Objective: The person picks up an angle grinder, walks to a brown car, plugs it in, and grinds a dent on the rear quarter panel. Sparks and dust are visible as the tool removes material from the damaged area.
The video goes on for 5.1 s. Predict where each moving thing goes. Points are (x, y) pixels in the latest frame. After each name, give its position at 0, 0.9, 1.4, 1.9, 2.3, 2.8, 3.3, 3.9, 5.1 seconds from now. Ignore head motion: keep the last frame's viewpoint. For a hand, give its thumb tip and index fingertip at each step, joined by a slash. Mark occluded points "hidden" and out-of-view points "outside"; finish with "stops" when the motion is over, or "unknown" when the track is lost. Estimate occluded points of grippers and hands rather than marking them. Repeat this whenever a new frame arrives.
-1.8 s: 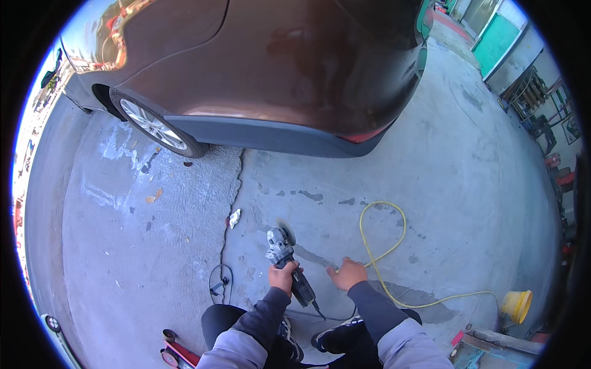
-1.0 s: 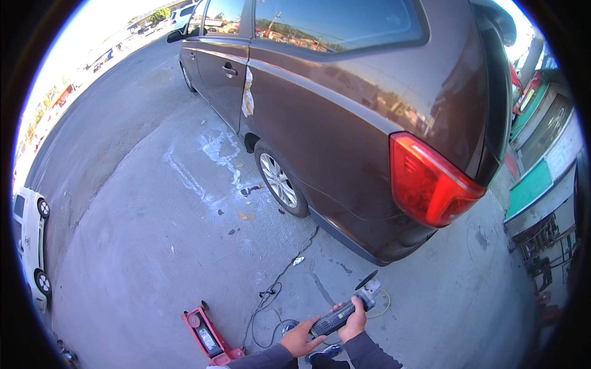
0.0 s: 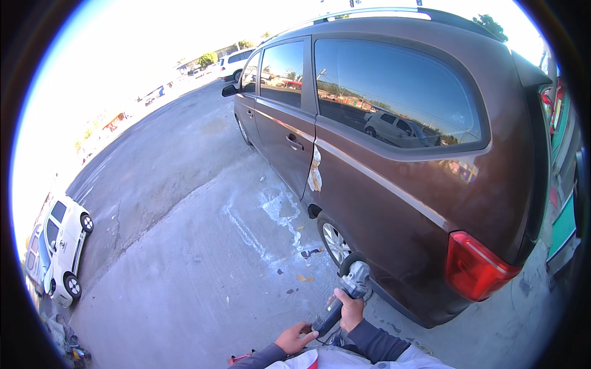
corded angle grinder: (343, 299) (283, 229) (296, 201) (310, 186) (312, 179) (314, 177) (316, 176) (317, 176) (320, 172)
left hand: (314, 334)/(311, 327) (253, 249)/(263, 247) (262, 210)/(277, 207) (285, 195)/(298, 192) (290, 182)/(304, 179) (293, 181)/(306, 176) (295, 178)/(309, 174) (296, 177)/(308, 175) (301, 178)/(314, 178)
right hand: (337, 292)/(340, 291) (285, 216)/(284, 219) (299, 192)/(299, 195) (305, 178)/(304, 180) (309, 169)/(312, 174) (311, 168)/(312, 170) (314, 167)/(315, 170) (315, 167)/(317, 171) (313, 161)/(319, 171)

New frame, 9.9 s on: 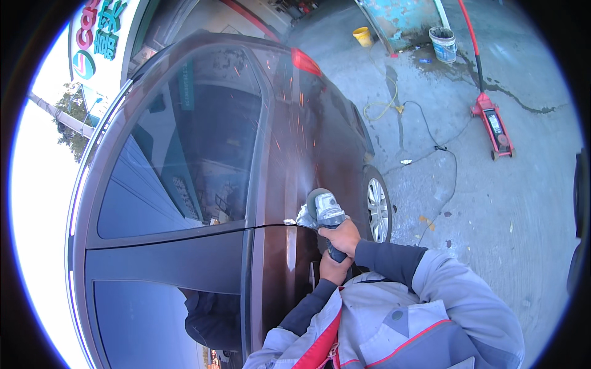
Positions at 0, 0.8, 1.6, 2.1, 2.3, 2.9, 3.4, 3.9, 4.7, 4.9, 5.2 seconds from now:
corded angle grinder: (331, 220) (328, 220) (327, 223) (335, 222) (337, 221) (341, 223) (337, 222) (340, 225) (344, 231) stops
left hand: (353, 256)/(341, 251) (351, 255)/(340, 248) (353, 257)/(341, 247) (354, 256)/(344, 253) (354, 256)/(344, 254) (353, 258)/(343, 256) (353, 258)/(344, 256) (355, 262)/(346, 260) (357, 268)/(346, 265) stops
right hand: (322, 231)/(326, 226) (321, 231)/(325, 225) (320, 234)/(325, 227) (327, 230)/(330, 228) (326, 228)/(329, 228) (328, 229)/(332, 231) (329, 230)/(333, 232) (331, 234)/(336, 238) (333, 239)/(339, 244) stops

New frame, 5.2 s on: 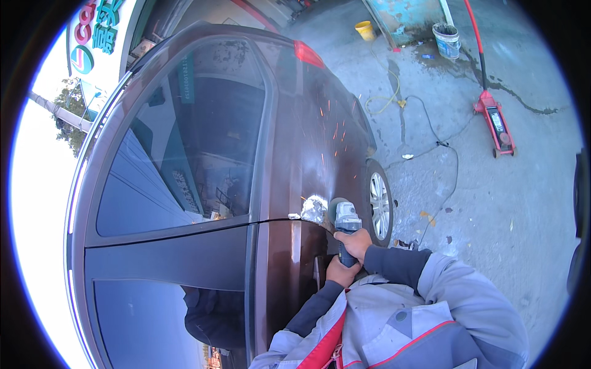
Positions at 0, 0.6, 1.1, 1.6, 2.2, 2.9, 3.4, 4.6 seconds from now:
corded angle grinder: (347, 227) (345, 222) (345, 220) (343, 218) stops
right hand: (336, 234)/(342, 237) (335, 229)/(341, 231) (335, 229)/(340, 231) (334, 227)/(341, 227) (334, 228)/(341, 225) (333, 228)/(342, 223) stops

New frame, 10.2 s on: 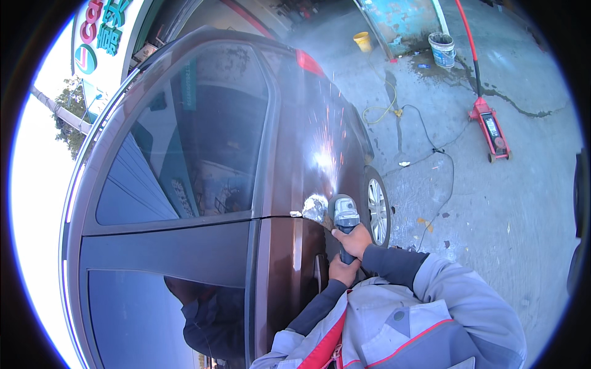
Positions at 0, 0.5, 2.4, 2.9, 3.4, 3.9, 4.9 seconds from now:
right hand: (337, 232)/(346, 231) (339, 232)/(346, 232) (336, 236)/(349, 232) (334, 238)/(353, 232) (338, 240)/(355, 235) (337, 241)/(352, 236) (342, 240)/(351, 245)

